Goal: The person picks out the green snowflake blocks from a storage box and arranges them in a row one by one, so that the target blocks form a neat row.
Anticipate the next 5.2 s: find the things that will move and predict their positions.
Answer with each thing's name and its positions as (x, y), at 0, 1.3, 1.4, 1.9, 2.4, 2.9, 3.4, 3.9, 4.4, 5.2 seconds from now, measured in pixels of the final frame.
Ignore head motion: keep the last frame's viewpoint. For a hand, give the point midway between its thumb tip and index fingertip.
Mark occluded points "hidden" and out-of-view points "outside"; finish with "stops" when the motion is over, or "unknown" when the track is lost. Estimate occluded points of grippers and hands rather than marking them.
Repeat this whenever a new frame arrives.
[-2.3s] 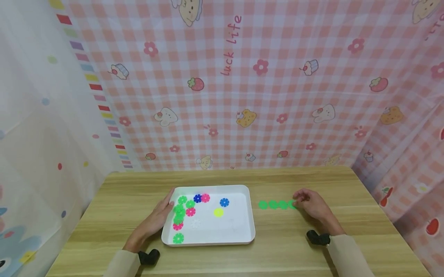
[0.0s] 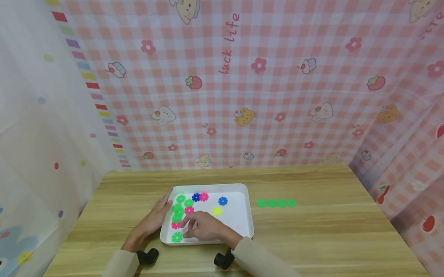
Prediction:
green snowflake block: (177, 237) (177, 237) (177, 236) (179, 234) (178, 234) (184, 229) (198, 219) (223, 206) (260, 196) (300, 197)
right hand: (183, 228) (179, 231) (180, 231) (183, 230) (182, 228) (186, 221) (198, 213) (222, 200) (258, 191) (297, 190)

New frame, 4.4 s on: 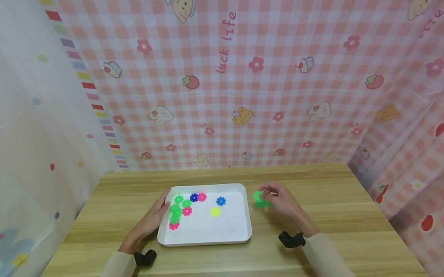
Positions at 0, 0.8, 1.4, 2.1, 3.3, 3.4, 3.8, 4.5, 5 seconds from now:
green snowflake block: (259, 196) (299, 197) (300, 201) stops
right hand: (256, 191) (295, 190) (297, 195) (296, 196) (266, 182) (260, 182) (229, 183) (196, 194) (188, 199)

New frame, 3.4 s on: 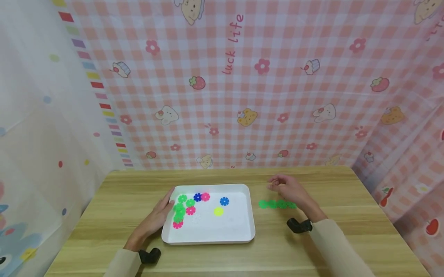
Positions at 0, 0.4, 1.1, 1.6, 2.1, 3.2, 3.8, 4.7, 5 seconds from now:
green snowflake block: (190, 202) (190, 202) (190, 202) (190, 202) (189, 203) (191, 204) (192, 205) (204, 191) (214, 187)
right hand: (264, 183) (232, 183) (200, 194) (192, 199) (190, 199) (191, 201) (192, 201) (204, 188) (213, 183)

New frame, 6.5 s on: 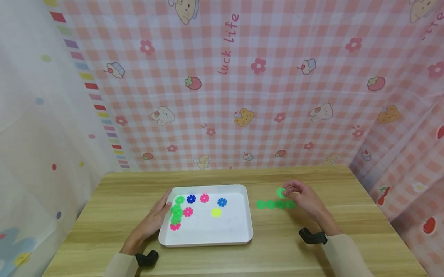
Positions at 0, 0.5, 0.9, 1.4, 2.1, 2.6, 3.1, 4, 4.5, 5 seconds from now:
green snowflake block: (282, 192) (301, 199) (308, 201) stops
right hand: (278, 188) (296, 193) (304, 196) (306, 198) (306, 197) (305, 195) (288, 189) (226, 182) (195, 195) (184, 202)

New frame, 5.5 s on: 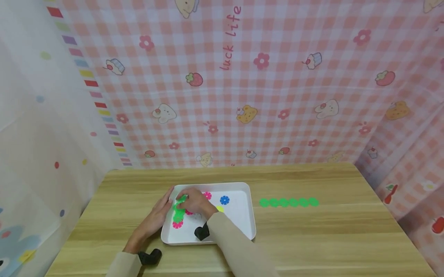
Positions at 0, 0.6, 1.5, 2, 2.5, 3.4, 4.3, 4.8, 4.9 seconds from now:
green snowflake block: (178, 208) (178, 207) (180, 207) (184, 205) (196, 197) (232, 183) (280, 185) (310, 192) (313, 193)
right hand: (177, 201) (179, 202) (180, 203) (185, 201) (196, 193) (231, 179) (277, 180) (303, 186) (307, 187)

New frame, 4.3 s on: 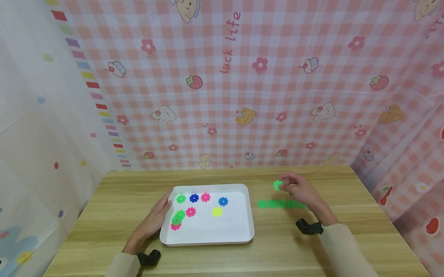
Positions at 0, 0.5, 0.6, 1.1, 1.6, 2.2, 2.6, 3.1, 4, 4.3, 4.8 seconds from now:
green snowflake block: (278, 185) (307, 192) (310, 194) (319, 200) stops
right hand: (275, 182) (301, 187) (304, 189) (313, 195) (315, 197) (316, 198) (314, 196) (295, 186) (234, 177) (213, 183) (188, 195)

